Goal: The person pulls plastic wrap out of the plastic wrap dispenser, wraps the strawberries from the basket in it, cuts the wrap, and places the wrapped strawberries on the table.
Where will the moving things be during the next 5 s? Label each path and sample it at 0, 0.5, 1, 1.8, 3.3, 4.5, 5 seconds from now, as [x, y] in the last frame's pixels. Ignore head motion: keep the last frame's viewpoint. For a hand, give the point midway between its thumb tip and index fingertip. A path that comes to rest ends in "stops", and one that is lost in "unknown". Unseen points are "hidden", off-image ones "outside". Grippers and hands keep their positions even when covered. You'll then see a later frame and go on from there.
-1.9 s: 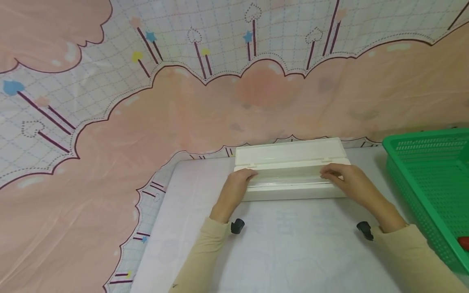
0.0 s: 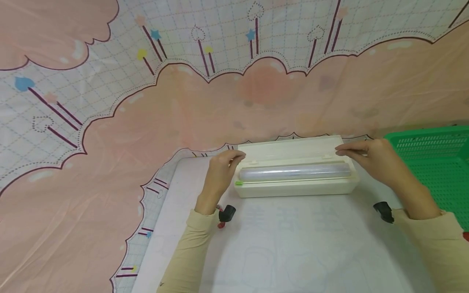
clear plastic wrap sheet: [291, 160] [290, 157] [290, 155] [291, 151] [294, 145] [295, 150] [294, 168]
left hand: [239, 157] [236, 155] [234, 152] [231, 143] [224, 133] [219, 145] [222, 167]
right hand: [335, 152] [336, 148] [340, 147] [346, 135] [360, 122] [369, 124] [364, 159]

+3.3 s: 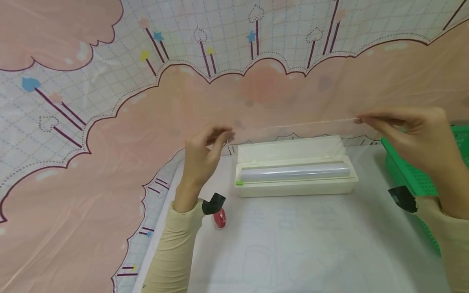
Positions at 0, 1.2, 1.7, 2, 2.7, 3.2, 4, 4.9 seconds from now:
clear plastic wrap sheet: [295, 143] [295, 149] [294, 166] [296, 183] [298, 211] [299, 221] [300, 228] [301, 229]
left hand: [225, 132] [221, 143] [223, 166] [229, 185] [242, 219] [250, 238] [254, 253] [252, 271]
right hand: [359, 120] [367, 123] [363, 157] [358, 179] [347, 222] [338, 242] [343, 255] [341, 258]

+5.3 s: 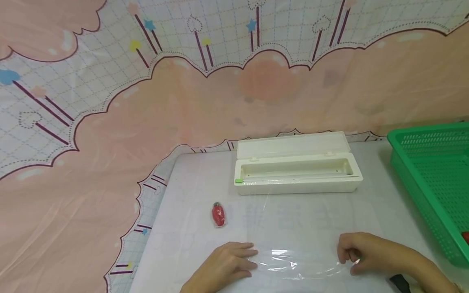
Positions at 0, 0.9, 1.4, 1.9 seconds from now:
right hand: [342, 267] [343, 272] [347, 266] [369, 251]

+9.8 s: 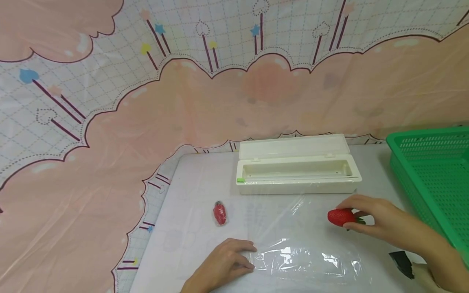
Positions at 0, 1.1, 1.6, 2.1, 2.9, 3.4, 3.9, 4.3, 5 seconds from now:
red strawberry with green leaves: [342, 217] [301, 247] [297, 253] stops
right hand: [336, 221] [292, 251] [288, 256] [288, 257] [315, 253] [335, 267] [345, 278] [347, 275] [351, 273]

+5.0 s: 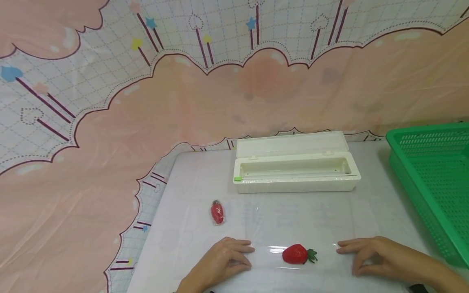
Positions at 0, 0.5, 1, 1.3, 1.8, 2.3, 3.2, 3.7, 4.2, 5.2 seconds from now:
clear plastic wrap sheet: [298, 232] [297, 228] [297, 224] [296, 224] [295, 223] [295, 221] [295, 219] [295, 219] [295, 218] [294, 215]
red strawberry with green leaves: [296, 254] [295, 252] [294, 245] [293, 242] [292, 237] [291, 233] [290, 230] [290, 228] [290, 227] [289, 223]
left hand: [245, 267] [246, 261] [244, 255] [242, 249] [242, 239] [242, 229] [243, 224] [244, 224] stops
right hand: [350, 273] [343, 258] [342, 246] [342, 237] [338, 227] [335, 221] [333, 221] [333, 221] [333, 221] [329, 225]

